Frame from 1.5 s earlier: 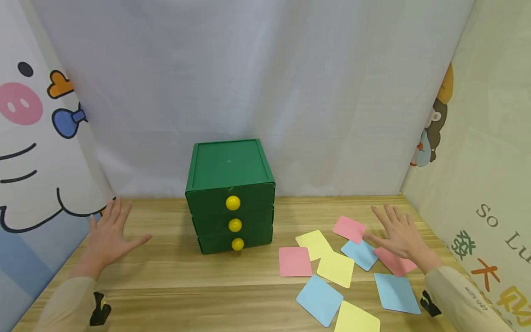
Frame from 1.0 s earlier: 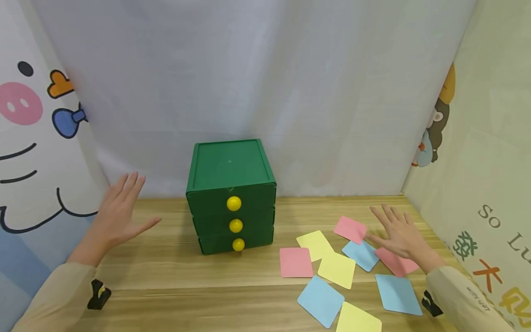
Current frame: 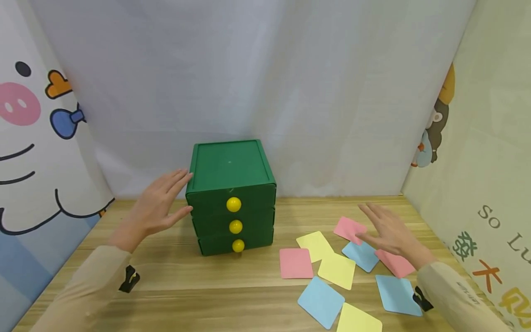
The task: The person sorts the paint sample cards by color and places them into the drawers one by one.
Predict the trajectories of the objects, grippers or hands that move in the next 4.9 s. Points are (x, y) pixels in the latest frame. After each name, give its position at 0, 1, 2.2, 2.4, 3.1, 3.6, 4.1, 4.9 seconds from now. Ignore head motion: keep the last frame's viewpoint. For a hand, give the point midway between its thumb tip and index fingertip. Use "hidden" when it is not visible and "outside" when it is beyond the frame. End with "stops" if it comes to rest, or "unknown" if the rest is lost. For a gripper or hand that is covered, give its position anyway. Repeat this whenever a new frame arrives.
green drawer with yellow knob: (232, 201) (232, 201) (232, 200) (232, 200) (233, 202) (234, 211) (235, 222) (236, 237)
right hand: (349, 216) (290, 197) (231, 202) (232, 202) (232, 205) (233, 213) (235, 224) (239, 240)

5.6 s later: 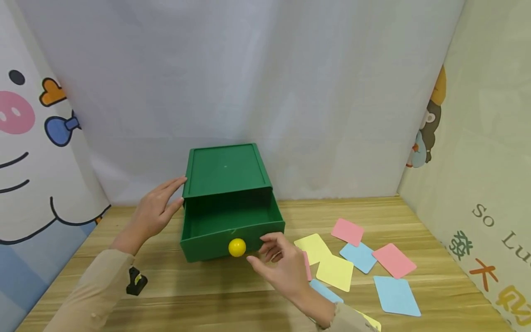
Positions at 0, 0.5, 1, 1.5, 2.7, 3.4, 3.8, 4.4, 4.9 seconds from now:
yellow paint sample card: (334, 273) (334, 273) (334, 273) (335, 272) (324, 205) (277, 186) (255, 206) (257, 217) (255, 220)
right hand: (254, 245) (318, 254) (334, 263) (337, 261) (330, 189) (284, 167) (264, 185) (265, 200) (270, 198)

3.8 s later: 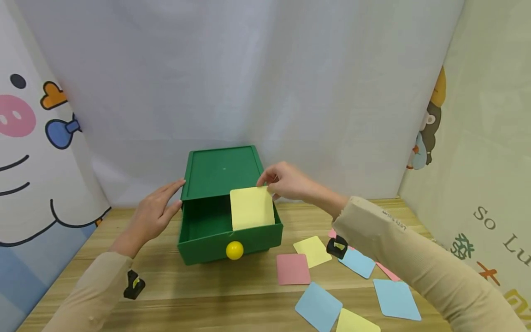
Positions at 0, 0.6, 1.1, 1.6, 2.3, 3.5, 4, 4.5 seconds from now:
yellow paint sample card: (252, 208) (255, 219) stops
yellow paint sample card: (312, 252) (312, 252) (312, 252) (312, 252) (312, 252) (317, 255) (324, 252) (331, 227)
right hand: (261, 187) (263, 202) (268, 200) (291, 194) (305, 230) (311, 245) (323, 234) (329, 210)

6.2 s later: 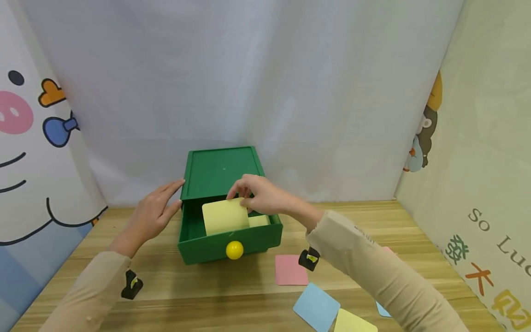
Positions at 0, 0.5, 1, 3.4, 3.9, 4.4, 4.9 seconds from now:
yellow paint sample card: (355, 324) (355, 324) (355, 324) hidden (357, 322) (347, 286) (312, 222)
right hand: (234, 200) (239, 211) (241, 209) unknown

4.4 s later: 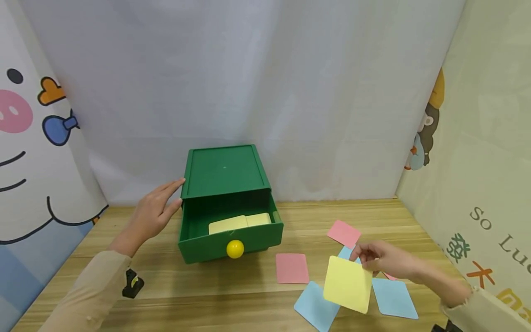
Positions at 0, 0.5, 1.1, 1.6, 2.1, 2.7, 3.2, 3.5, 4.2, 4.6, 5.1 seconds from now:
yellow paint sample card: (348, 285) (313, 221) (294, 191) (254, 188) (216, 212) (204, 225) (204, 227) (209, 229) stops
right hand: (349, 261) (319, 203) (294, 170) (257, 167) (221, 189) (210, 208) (210, 212) (210, 204) (243, 214) (246, 241) (234, 249)

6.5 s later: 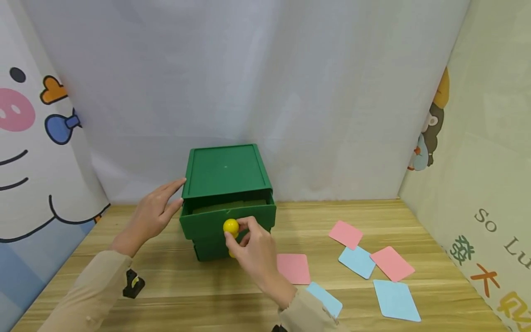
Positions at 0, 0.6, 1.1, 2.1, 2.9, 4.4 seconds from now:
green drawer with yellow knob: (229, 222) (228, 210) (229, 206) stops
green drawer with yellow knob: hidden (225, 231) (225, 231) (225, 231) (230, 229) (233, 249)
right hand: (230, 226) (229, 214) (229, 209) (230, 213) (230, 228) (233, 249)

